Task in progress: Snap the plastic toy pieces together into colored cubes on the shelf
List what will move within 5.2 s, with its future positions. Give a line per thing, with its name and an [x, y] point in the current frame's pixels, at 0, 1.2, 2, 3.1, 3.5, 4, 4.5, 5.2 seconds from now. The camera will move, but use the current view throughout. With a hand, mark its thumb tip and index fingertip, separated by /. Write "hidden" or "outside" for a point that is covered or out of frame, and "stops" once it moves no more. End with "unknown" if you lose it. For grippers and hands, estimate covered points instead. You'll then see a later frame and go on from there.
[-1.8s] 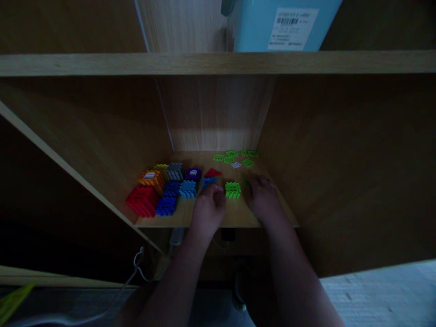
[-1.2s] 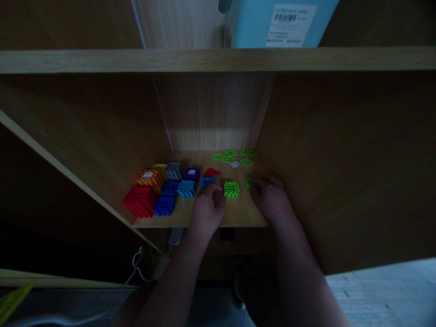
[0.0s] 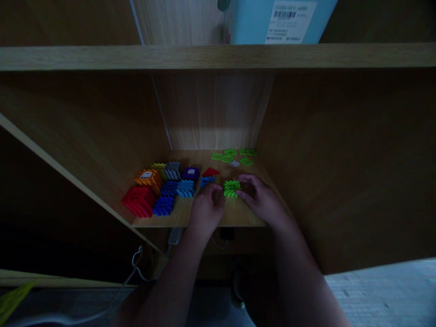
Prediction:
left hand: [219, 195]/[223, 192] [220, 195]/[225, 192] [220, 194]/[224, 192] [235, 207]/[230, 214] [220, 197]/[219, 200] stops
right hand: [239, 191]/[239, 179] [237, 192]/[235, 177] [235, 196]/[235, 176] [239, 193]/[240, 197] [240, 197]/[239, 179] [235, 196]/[235, 176] stops

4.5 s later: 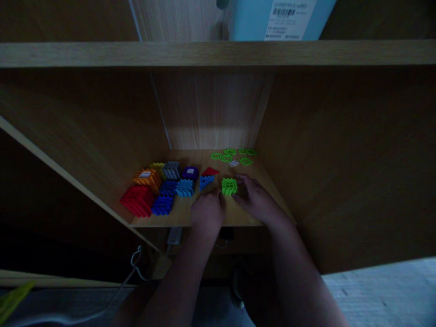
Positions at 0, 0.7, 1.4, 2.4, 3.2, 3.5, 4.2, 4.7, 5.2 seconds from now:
left hand: [219, 196]/[220, 197] [219, 196]/[220, 198] [225, 201]/[225, 206] [218, 196]/[217, 201] stops

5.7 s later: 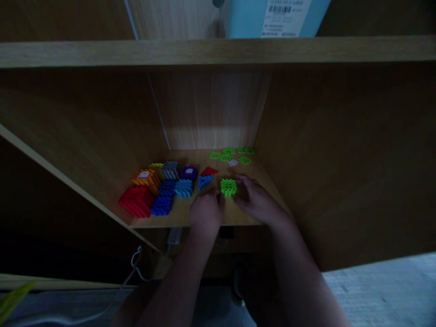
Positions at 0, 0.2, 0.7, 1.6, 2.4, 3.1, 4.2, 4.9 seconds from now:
left hand: [219, 196]/[219, 199] [219, 196]/[219, 199] [220, 196]/[219, 200] [220, 197]/[218, 202] [224, 202]/[222, 210] [227, 203]/[225, 210] [227, 203]/[225, 210] [230, 204]/[228, 204]
right hand: [236, 197]/[233, 176] [235, 196]/[233, 176] [235, 196]/[233, 176] [234, 191]/[231, 172] [227, 161]/[228, 156] [226, 160]/[225, 154] [227, 153]/[226, 151] [229, 155]/[230, 147]

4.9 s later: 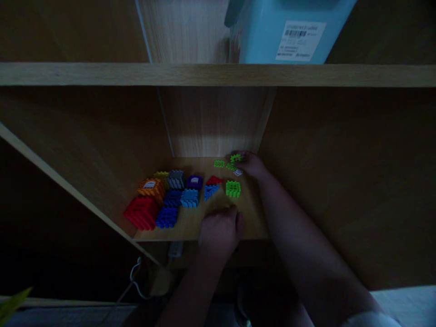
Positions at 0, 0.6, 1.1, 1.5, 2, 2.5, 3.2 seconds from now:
green square window tile: [236, 158] [238, 163] [238, 162] [225, 158] [233, 182] stops
left hand: [237, 215]/[235, 216] [242, 213]/[238, 203] [241, 211]/[238, 204] [230, 197]/[228, 211] [244, 218]/[241, 226] stops
right hand: [234, 164]/[234, 155] [237, 170]/[235, 163] [237, 168]/[238, 163] [227, 168]/[230, 157] [235, 189]/[236, 181] stops

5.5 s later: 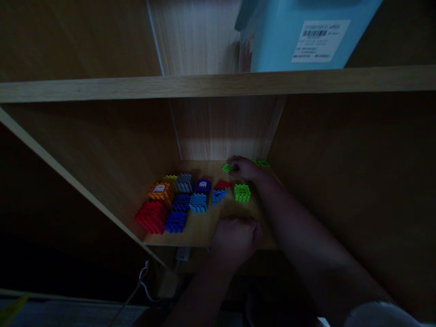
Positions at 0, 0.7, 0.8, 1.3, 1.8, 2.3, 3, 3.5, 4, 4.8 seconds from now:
green square window tile: hidden [238, 188] [234, 191] [235, 191] [252, 185] [245, 194] [243, 199] [249, 185] [243, 188] [243, 189]
green square toothed tile: hidden [235, 186] [231, 190] [231, 190] [235, 198] [235, 206] [235, 215] [240, 209] stops
left hand: [256, 227]/[252, 234] [238, 201]/[244, 206] [234, 198]/[239, 208] [236, 196]/[235, 204] [236, 200]/[232, 204] [229, 198]/[233, 197] [237, 198]/[237, 207] [242, 212]/[242, 199] [240, 210]/[240, 196] [241, 210]/[245, 195]

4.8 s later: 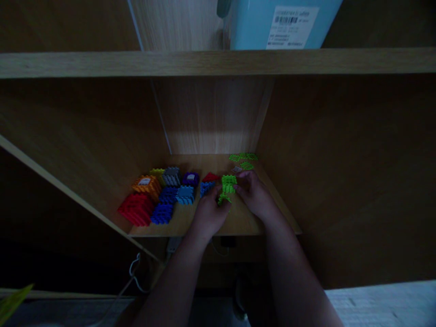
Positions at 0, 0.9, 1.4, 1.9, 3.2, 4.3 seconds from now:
green square toothed tile: [223, 196] [226, 196] [227, 186] [232, 176] stops
left hand: [227, 200]/[231, 186] [223, 190]/[219, 190] [220, 188]/[216, 185] [222, 194]/[221, 188] [229, 199]/[227, 212] [246, 217]/[241, 223]
right hand: [236, 185]/[239, 178] [229, 207]/[231, 191] [232, 194]/[237, 182] [235, 181]/[243, 172] [258, 175]/[257, 174] unknown

